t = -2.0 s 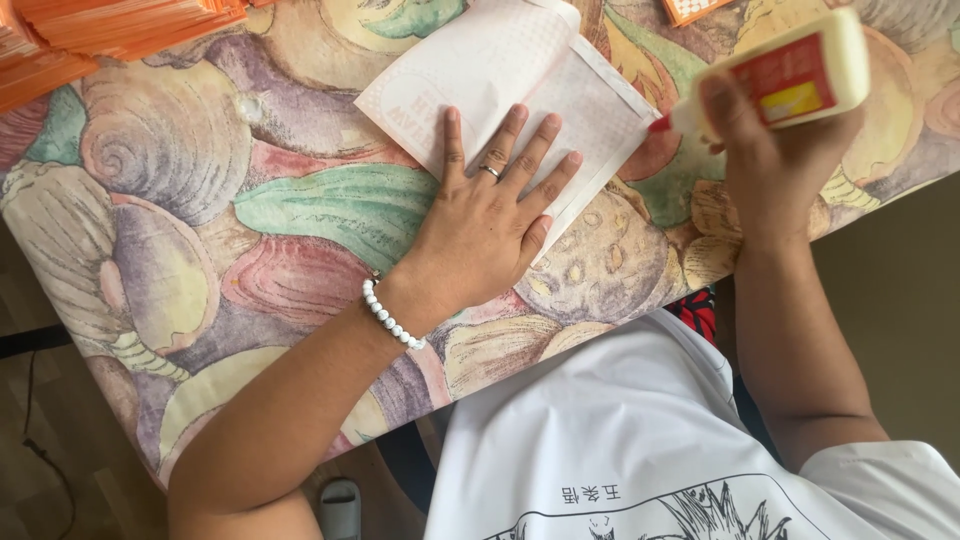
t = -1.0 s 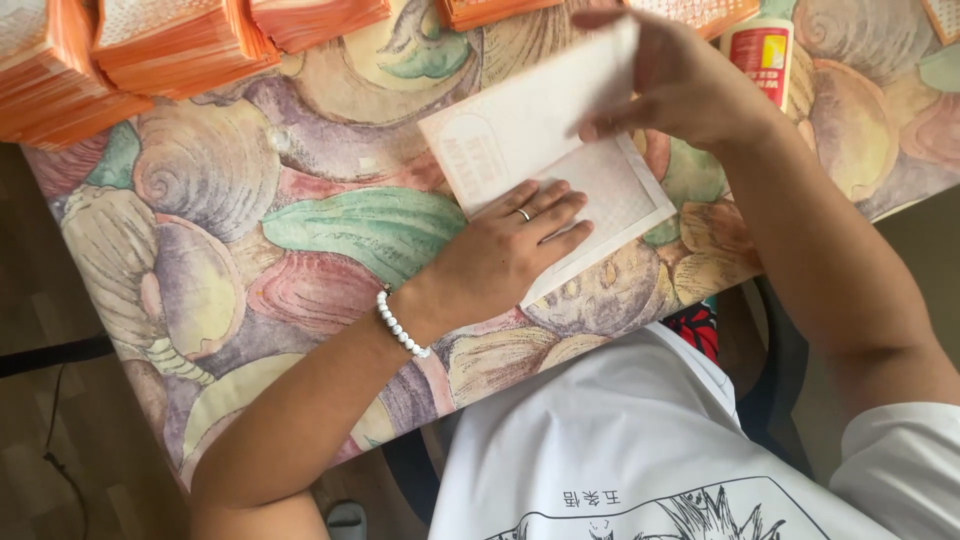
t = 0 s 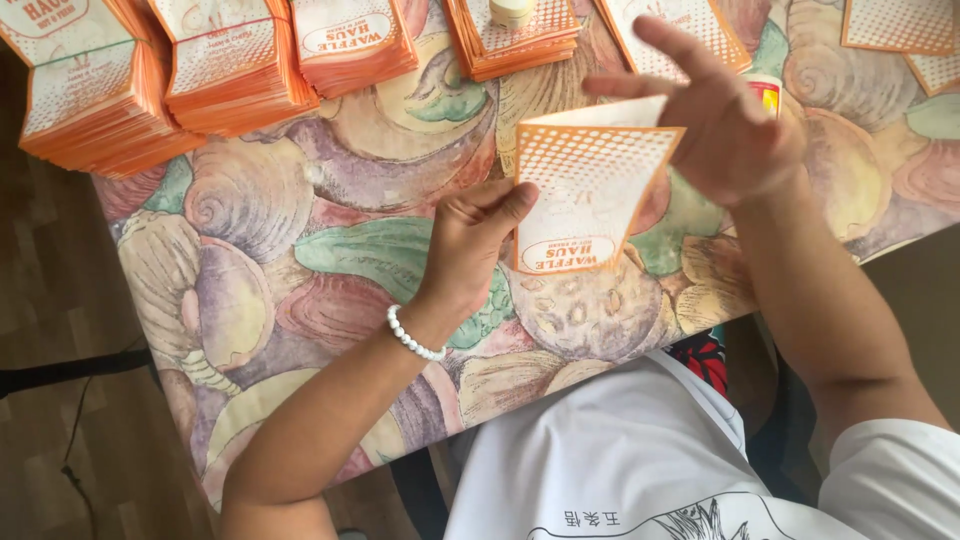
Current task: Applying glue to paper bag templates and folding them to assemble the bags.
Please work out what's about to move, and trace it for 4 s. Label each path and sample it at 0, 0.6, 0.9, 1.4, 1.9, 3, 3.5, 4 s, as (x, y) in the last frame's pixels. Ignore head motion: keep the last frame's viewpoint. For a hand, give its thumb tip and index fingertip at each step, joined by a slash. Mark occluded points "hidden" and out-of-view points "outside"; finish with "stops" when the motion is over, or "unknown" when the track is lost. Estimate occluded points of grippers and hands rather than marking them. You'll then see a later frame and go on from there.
orange and white paper bag template: (588, 187) (593, 213) (597, 237) (576, 232) (554, 160) (614, 209) (609, 212) (602, 216)
left hand: (533, 195)/(541, 196) (549, 198)/(553, 168) (540, 196)/(550, 177) (541, 200)/(546, 179) (460, 143)/(464, 128) (524, 182)/(526, 172) (521, 182)/(523, 173) (560, 266)/(550, 208)
right hand: (779, 129)/(638, 29) (631, 194)/(703, 65) (650, 189)/(723, 51) (561, 199)/(574, 177) (618, 215)/(647, 133) (683, 177)/(764, 74) (676, 173)/(744, 70) (627, 151)/(632, 114)

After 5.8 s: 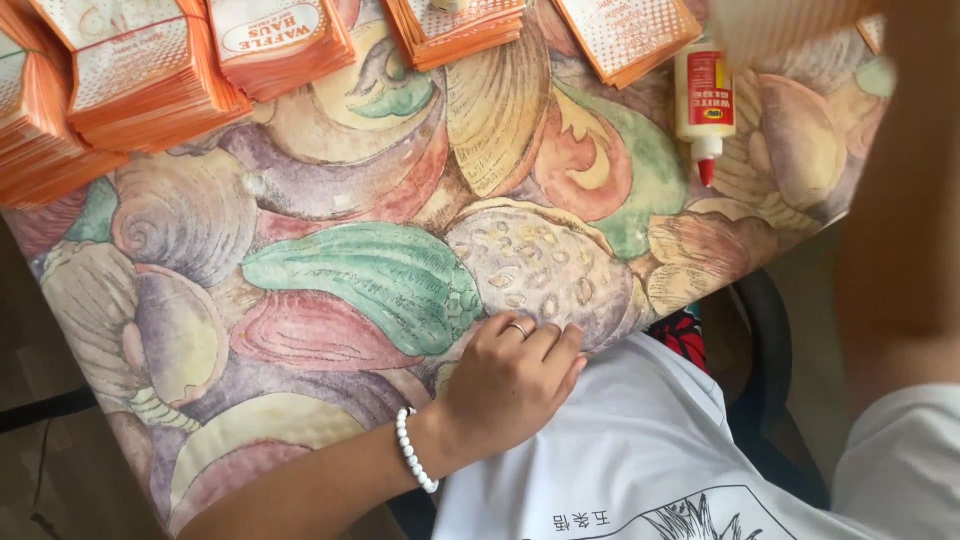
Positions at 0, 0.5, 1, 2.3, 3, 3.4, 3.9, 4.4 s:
white glue bottle with red nozzle: (705, 102) (705, 102) (705, 102) (837, 63) (581, 294) (632, 250) (643, 246) (630, 246)
orange and white paper bag template: (622, 30) (620, 27) (638, 36) (522, 182) (503, 188) stops
left hand: (583, 358)/(577, 331) (573, 341)/(571, 327) (535, 267)/(542, 241) (518, 267)/(536, 222) (529, 282)/(538, 218) stops

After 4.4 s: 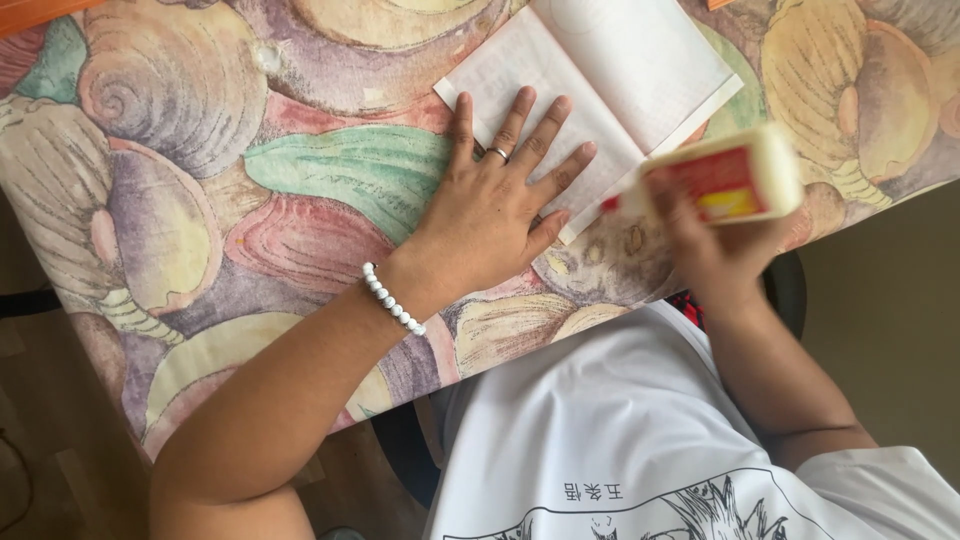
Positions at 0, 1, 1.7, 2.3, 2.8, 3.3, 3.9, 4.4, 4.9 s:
white glue bottle with red nozzle: (714, 181) (735, 172) (869, 99) (698, 186) (719, 154) (703, 155) (728, 132) (733, 131) (795, 87)
orange and white paper bag template: (588, 87) (594, 84) (518, 95) (534, 81) (521, 91) stops
left hand: (572, 218)/(596, 145) (573, 214)/(597, 142) (574, 156)/(589, 120) (551, 174)/(576, 118) (529, 228)/(563, 160) stops
right hand: (656, 174)/(676, 169) (686, 151)/(701, 153) (840, 87)/(842, 89) (640, 191)/(673, 159) (651, 154)/(686, 139) (640, 153)/(673, 149) (666, 127)/(708, 114) (681, 121)/(716, 123) (729, 79)/(761, 90)

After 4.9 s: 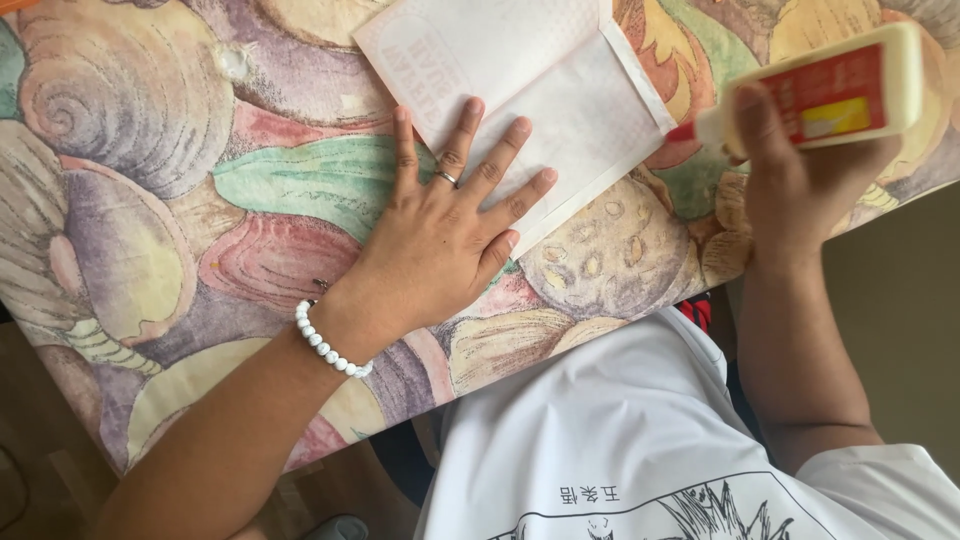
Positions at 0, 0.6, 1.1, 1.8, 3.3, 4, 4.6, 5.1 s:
white glue bottle with red nozzle: (810, 96) (838, 29) stops
orange and white paper bag template: (513, 96) (528, 102) (550, 89) (586, 285) (679, 231) (673, 208) (620, 114) (666, 166)
left hand: (522, 239)/(559, 171) (514, 246)/(551, 192) (517, 249)/(550, 207) (565, 230)/(587, 243) (640, 213)/(660, 183) (619, 199)/(626, 183) (465, 110)/(467, 27) (567, 153)/(549, 134)
right hand: (738, 83)/(771, 94) (761, 40)/outside (594, 99)/(600, 11) (638, 242)/(626, 229) (752, 209)/(929, 36) (761, 185)/(920, 23) (694, 181)/(776, 25) (738, 133)/outside

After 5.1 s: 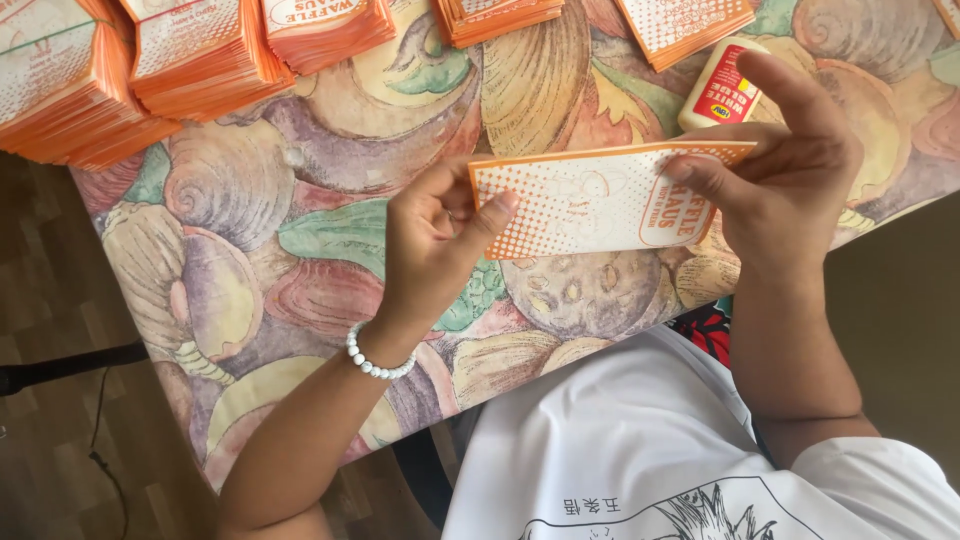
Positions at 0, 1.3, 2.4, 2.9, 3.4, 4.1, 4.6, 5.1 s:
orange and white paper bag template: (600, 199) (562, 205) (554, 199) (558, 197) (611, 251) (756, 137) outside outside
left hand: (509, 195)/(500, 182) (459, 188)/(461, 185) (501, 285)/(488, 215) (497, 282)/(493, 214) (587, 400)/(605, 353) (557, 362)/(573, 333) (500, 227)/(506, 196) (474, 200)/(468, 161)
right hand: (665, 170)/(743, 61) (618, 129)/(653, 41) (610, 106)/(588, 126) (643, 92)/(620, 90) (644, 349)/(679, 243) unknown

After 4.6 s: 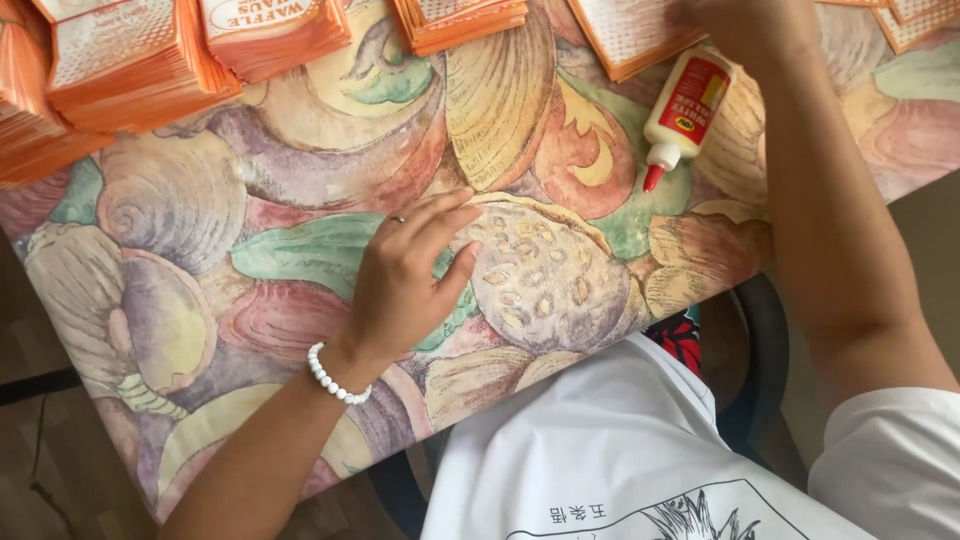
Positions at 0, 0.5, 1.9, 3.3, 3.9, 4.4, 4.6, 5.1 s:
white glue bottle with red nozzle: (687, 108) (687, 108) (751, 110) (593, 258) (623, 210) (605, 230) (611, 224) (602, 224)
orange and white paper bag template: (647, 37) (646, 42) (484, 176) (506, 167) (498, 166) stops
left hand: (476, 245)/(482, 213) (449, 220)/(442, 180) (485, 261)/(509, 172) (499, 283)/(538, 202) stops

